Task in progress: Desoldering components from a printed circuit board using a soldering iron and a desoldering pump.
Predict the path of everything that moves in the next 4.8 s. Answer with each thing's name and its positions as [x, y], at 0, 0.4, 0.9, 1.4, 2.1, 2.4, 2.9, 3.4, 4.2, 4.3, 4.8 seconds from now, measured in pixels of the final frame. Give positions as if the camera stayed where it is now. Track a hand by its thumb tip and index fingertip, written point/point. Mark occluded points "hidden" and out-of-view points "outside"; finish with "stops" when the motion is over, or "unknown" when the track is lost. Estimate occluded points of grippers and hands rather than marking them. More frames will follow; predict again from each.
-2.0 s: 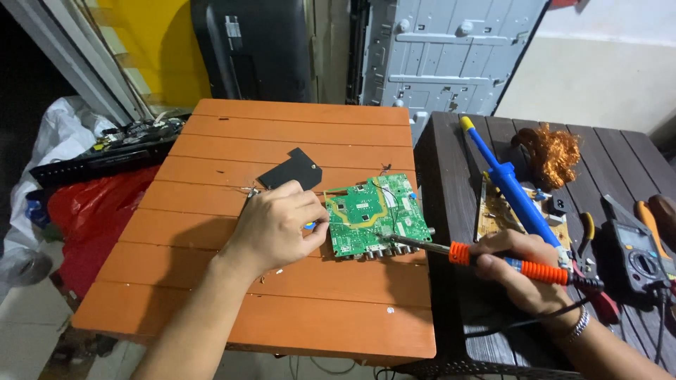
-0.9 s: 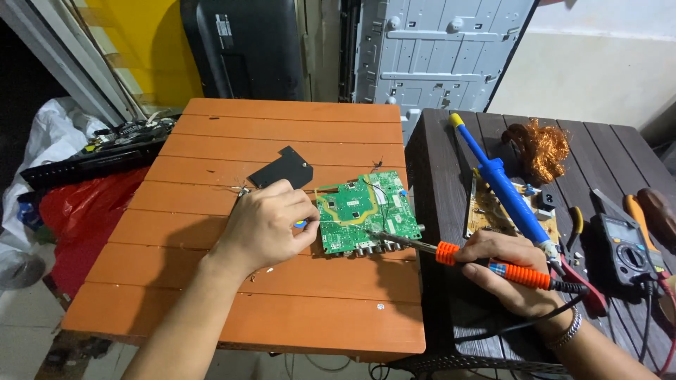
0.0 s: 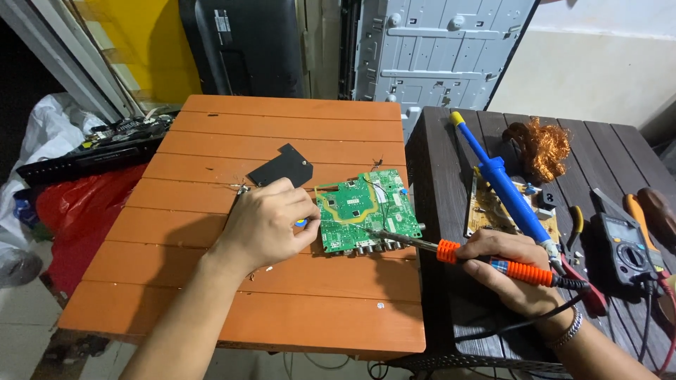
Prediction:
orange-handled soldering iron: [469, 256] [466, 254] [466, 257] [468, 258] [466, 258] [466, 258] [473, 256] [469, 259] [469, 260] [469, 260] [479, 244]
blue and yellow solder wire spool: [300, 222] [297, 221] [299, 222] [300, 223] [299, 223] [299, 224] [300, 224] [302, 226] [302, 226] [301, 225] [291, 196]
left hand: [310, 212]/[308, 221] [306, 211]/[303, 220] [307, 213]/[305, 221] [308, 213]/[306, 222] [308, 213]/[306, 221] [309, 213]/[306, 222] [310, 210]/[308, 219] [313, 214]/[310, 222] [312, 213]/[311, 223] [310, 209]/[308, 220] [297, 196]/[298, 176]
right hand: [467, 265]/[460, 255] [465, 263]/[457, 254] [464, 264]/[456, 255] [463, 266]/[457, 258] [462, 264]/[456, 257] [462, 266]/[455, 256] [470, 262]/[463, 252] [466, 264]/[460, 255] [464, 266]/[459, 256] [464, 266]/[459, 256] [487, 264]/[474, 239]

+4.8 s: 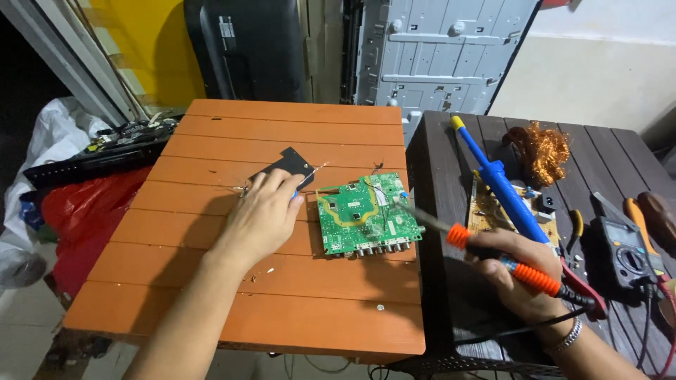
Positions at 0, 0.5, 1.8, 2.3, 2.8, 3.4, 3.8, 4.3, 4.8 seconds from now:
orange-handled soldering iron: [478, 247] [544, 195] [428, 165] [405, 210] [423, 233] [449, 234] [455, 219] [461, 212] [457, 203]
green circuit board: [368, 215] [368, 215] [365, 192] [354, 207] [352, 216] [350, 213] [351, 218] [380, 193] [402, 202]
blue and yellow solder wire spool: [293, 198] [286, 203] [281, 207] stops
left hand: [299, 199]/[300, 179] [307, 188]/[294, 173] [366, 197]/[370, 206] [353, 220]/[362, 219] [334, 237]/[344, 230] [320, 229]/[330, 220] [315, 207]/[319, 215] [339, 199]/[356, 184] [369, 206]/[387, 195]
right hand: [486, 266]/[474, 242] [542, 232]/[528, 190] [403, 186]/[410, 163] [378, 239]/[384, 217] [422, 267]/[403, 239] [472, 246]/[448, 221] [466, 246]/[446, 216] [449, 249]/[447, 216] [413, 254]/[444, 206]

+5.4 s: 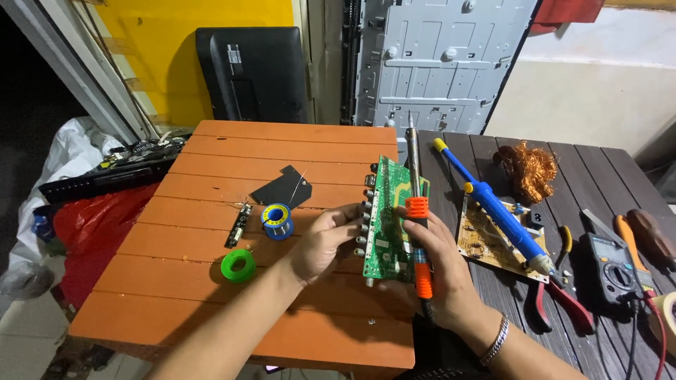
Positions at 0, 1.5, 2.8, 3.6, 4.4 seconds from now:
orange-handled soldering iron: [418, 223] [410, 234] [390, 250] [391, 253] [436, 223]
green circuit board: [389, 222] [372, 220] [356, 239] [344, 258] [349, 244]
left hand: [366, 224]/[379, 218] [363, 221]/[371, 223] [337, 256]/[343, 248] [330, 279]/[315, 271] [306, 226]/[284, 190]
right hand: [380, 285]/[405, 223] [404, 270]/[398, 246] [389, 283]/[378, 260] [400, 277]/[379, 258] [422, 244]/[419, 220]

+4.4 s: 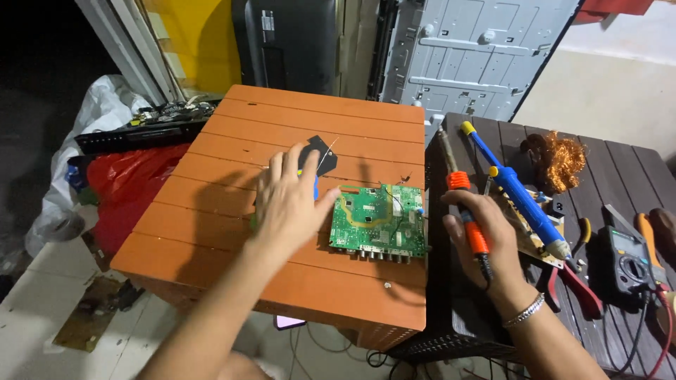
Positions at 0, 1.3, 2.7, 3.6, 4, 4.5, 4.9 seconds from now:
orange-handled soldering iron: [463, 198] [488, 232] [483, 243] [483, 253] [479, 259] [479, 252] [478, 251]
blue and yellow solder wire spool: [306, 185] [328, 211] [331, 218] stops
left hand: [335, 192]/[316, 156] [345, 202]/[341, 209] [348, 207]/[344, 213] stops
right hand: [447, 217]/[446, 195] [508, 228]/[489, 230] [500, 233]/[484, 243] [495, 251]/[483, 249] [490, 261]/[481, 257] [490, 247]/[478, 247] [491, 249]/[477, 246]

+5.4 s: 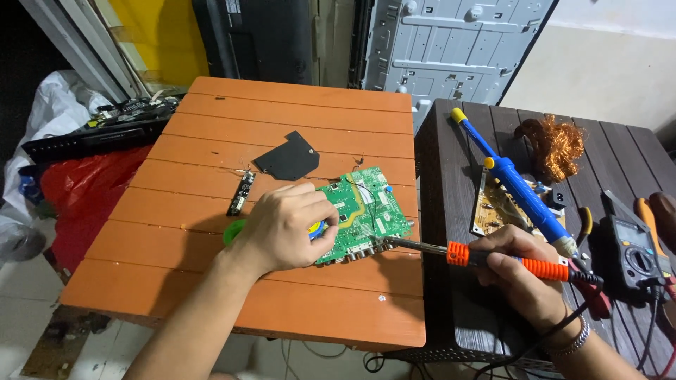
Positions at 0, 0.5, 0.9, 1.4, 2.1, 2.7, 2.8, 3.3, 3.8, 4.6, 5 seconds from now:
green circuit board: [356, 215] [356, 215] [356, 215] [356, 216] [361, 202] stops
blue and yellow solder wire spool: [316, 229] [317, 230] [316, 230] [312, 253] [318, 234] [323, 217] [326, 222] [327, 223] stops
left hand: [330, 218]/[325, 226] [332, 219]/[328, 226] [330, 219]/[324, 226] [337, 259]/[314, 248] [347, 239]/[341, 218] [341, 204]/[331, 213] [342, 207]/[330, 217] stops

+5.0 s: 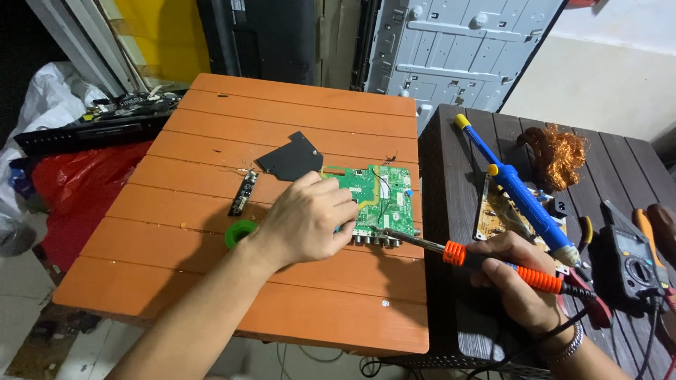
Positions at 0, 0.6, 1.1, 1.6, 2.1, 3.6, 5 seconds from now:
right hand: [487, 260]/[472, 252] [488, 260]/[471, 252] [486, 259]/[471, 254] [483, 276]/[469, 264] [481, 280]/[469, 266] [478, 278]/[473, 268] [479, 266]/[468, 258]

